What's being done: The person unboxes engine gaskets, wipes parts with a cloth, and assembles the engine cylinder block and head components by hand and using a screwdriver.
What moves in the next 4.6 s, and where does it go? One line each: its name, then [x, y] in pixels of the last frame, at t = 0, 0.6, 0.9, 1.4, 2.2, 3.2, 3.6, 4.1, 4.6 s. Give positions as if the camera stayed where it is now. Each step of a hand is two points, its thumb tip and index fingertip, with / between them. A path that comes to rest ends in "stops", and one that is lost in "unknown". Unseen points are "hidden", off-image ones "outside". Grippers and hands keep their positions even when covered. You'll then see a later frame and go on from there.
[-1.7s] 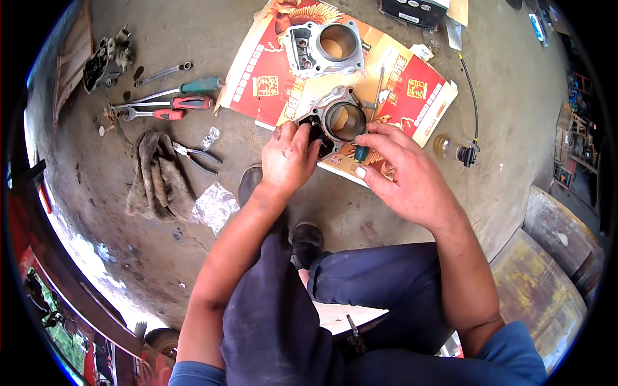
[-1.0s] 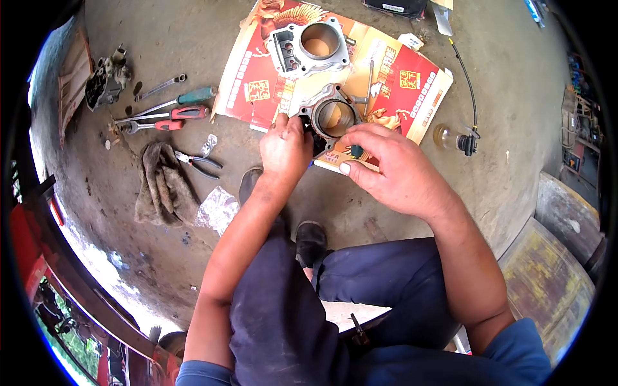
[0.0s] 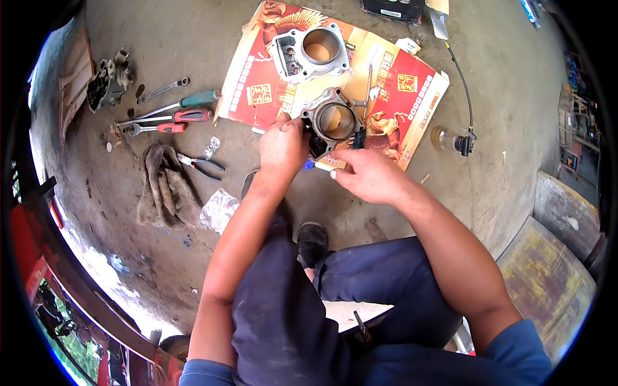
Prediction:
small dark metal rocker arm: hidden hidden hidden hidden [311, 152] [313, 153] [317, 154] [308, 145] [291, 63]
left hand: [305, 132]/[300, 132] [302, 139]/[300, 135] [304, 141]/[300, 134] [304, 138]/[299, 136] [311, 152]/[305, 142] [315, 156]/[309, 145] [311, 154]/[306, 143] [308, 146]/[304, 136] [283, 69]/[283, 60]
right hand: [335, 175]/[336, 160] [309, 163]/[322, 155] [310, 164]/[321, 156] [323, 161]/[326, 157] [321, 156]/[329, 155] [322, 157]/[328, 153] [325, 162]/[328, 152] [332, 185]/[333, 169] [330, 198]/[331, 175]

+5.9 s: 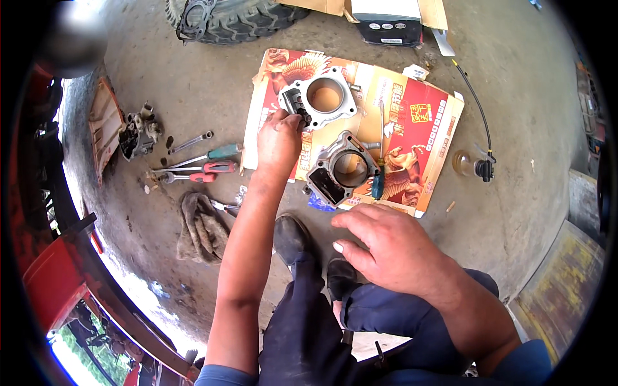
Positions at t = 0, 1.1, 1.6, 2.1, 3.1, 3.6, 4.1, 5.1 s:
small dark metal rocker arm: [320, 177] [320, 177] [325, 175] [324, 171] [303, 161] [292, 94] stops
left hand: [298, 125]/[298, 120] [300, 163]/[298, 157] [327, 181]/[322, 178] [321, 181]/[320, 176] [297, 168]/[294, 161] [290, 101]/[283, 93] [298, 93]/[294, 86] [288, 94]/[291, 90]
right hand: [342, 246]/[344, 227] [354, 227]/[354, 209] stops

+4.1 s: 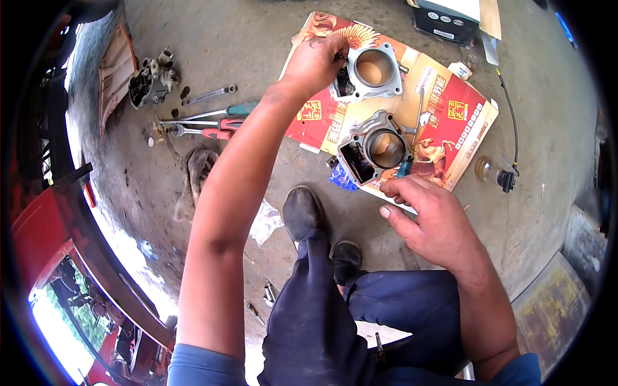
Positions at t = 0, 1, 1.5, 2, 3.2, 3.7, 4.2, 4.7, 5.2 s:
left hand: [342, 61]/[340, 53] [334, 59]/[338, 56] [322, 156]/[319, 152] [339, 172]/[338, 166] [316, 184]/[315, 181] [318, 180]/[317, 176] [320, 185]/[318, 182] [329, 190]/[327, 187] [328, 188]/[328, 184]
right hand: [389, 211]/[389, 190] [389, 210]/[390, 190] [407, 193]/[405, 179] [379, 193]/[378, 184] [362, 158]/[370, 156] [366, 158]/[364, 149] [369, 186]/[370, 167] [356, 187]/[363, 155] [360, 174]/[365, 154]

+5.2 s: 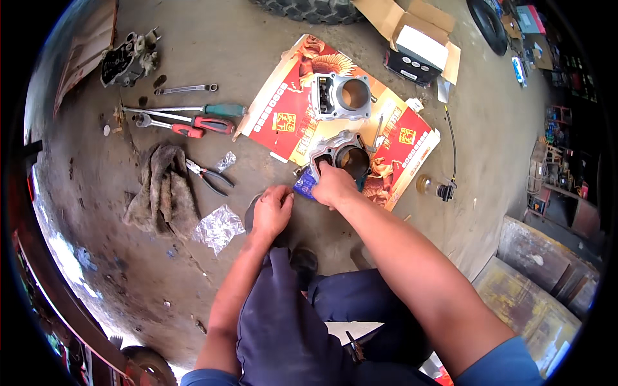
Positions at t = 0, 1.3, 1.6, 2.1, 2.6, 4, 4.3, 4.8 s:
screwdriver with green and yellow handle: [369, 162] [369, 162] [369, 162] [369, 162] [369, 162] [385, 201] [357, 220] [345, 209]
right hand: [320, 185]/[324, 167] [318, 191]/[326, 186] [331, 204]/[332, 177] [325, 198]/[325, 170] [313, 195]/[315, 175] [379, 214]/[380, 195] [356, 230]/[356, 211] [344, 213]/[346, 215]

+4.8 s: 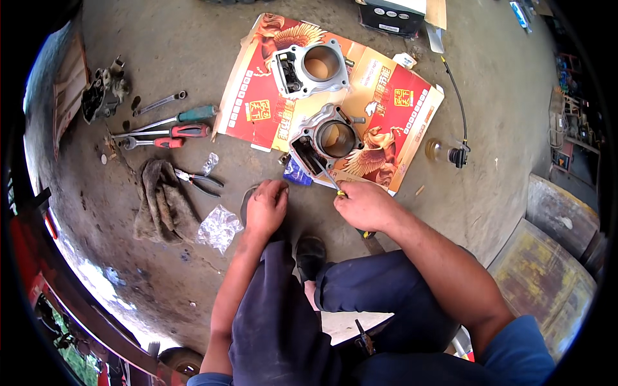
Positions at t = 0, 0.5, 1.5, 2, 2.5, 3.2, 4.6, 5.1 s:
screwdriver with green and yellow handle: [340, 192] [340, 193] [341, 178] [342, 178] [345, 186] [345, 187] [349, 163] [349, 163]
small dark ring washer: hidden hidden hidden hidden hidden hidden [317, 193] [343, 133]
left hand: [285, 191]/[283, 188] [293, 184]/[292, 179] [287, 185]/[286, 180] [285, 185]/[284, 181] [285, 188]/[284, 184] [292, 163]/[274, 138] [315, 193]/[321, 188] [285, 164]/[280, 153]
right hand: [339, 198]/[345, 197] [338, 200]/[344, 197] [343, 186]/[346, 173] [344, 184]/[347, 179] [344, 190]/[340, 183] [342, 195]/[336, 179] [320, 204]/[313, 187] [346, 137]/[346, 129]

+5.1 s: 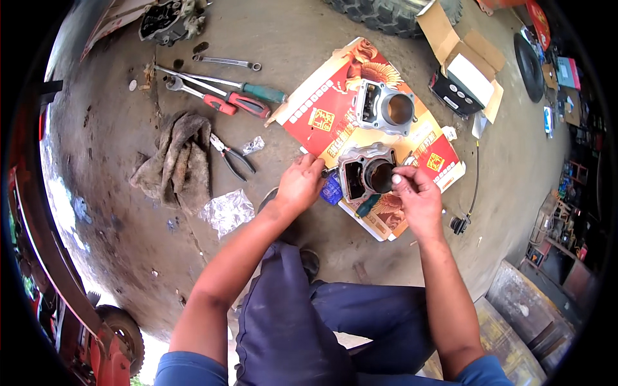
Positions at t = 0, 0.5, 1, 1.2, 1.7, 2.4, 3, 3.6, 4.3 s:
short metal rocker shaft: [326, 172] [311, 155] [332, 110] [334, 104] [343, 98] stops
small dark ring washer: [392, 174] [404, 137] [400, 116] [398, 114] [396, 115] [392, 116] [385, 124] [408, 137] [415, 137]
left hand: [321, 178]/[321, 165] [310, 164]/[303, 152] [328, 113]/[327, 103] [330, 106]/[329, 97] [339, 98]/[337, 90] [339, 99]/[337, 93] [332, 99]/[334, 94] [340, 102]/[340, 96] [337, 100]/[339, 94]
right hand: [395, 178]/[395, 172] [408, 138]/[407, 134] [404, 117]/[402, 113] [401, 115]/[399, 112] [399, 117]/[398, 114] [394, 116]/[394, 115] [392, 127]/[385, 123] [410, 138]/[410, 132] [420, 142]/[421, 135]

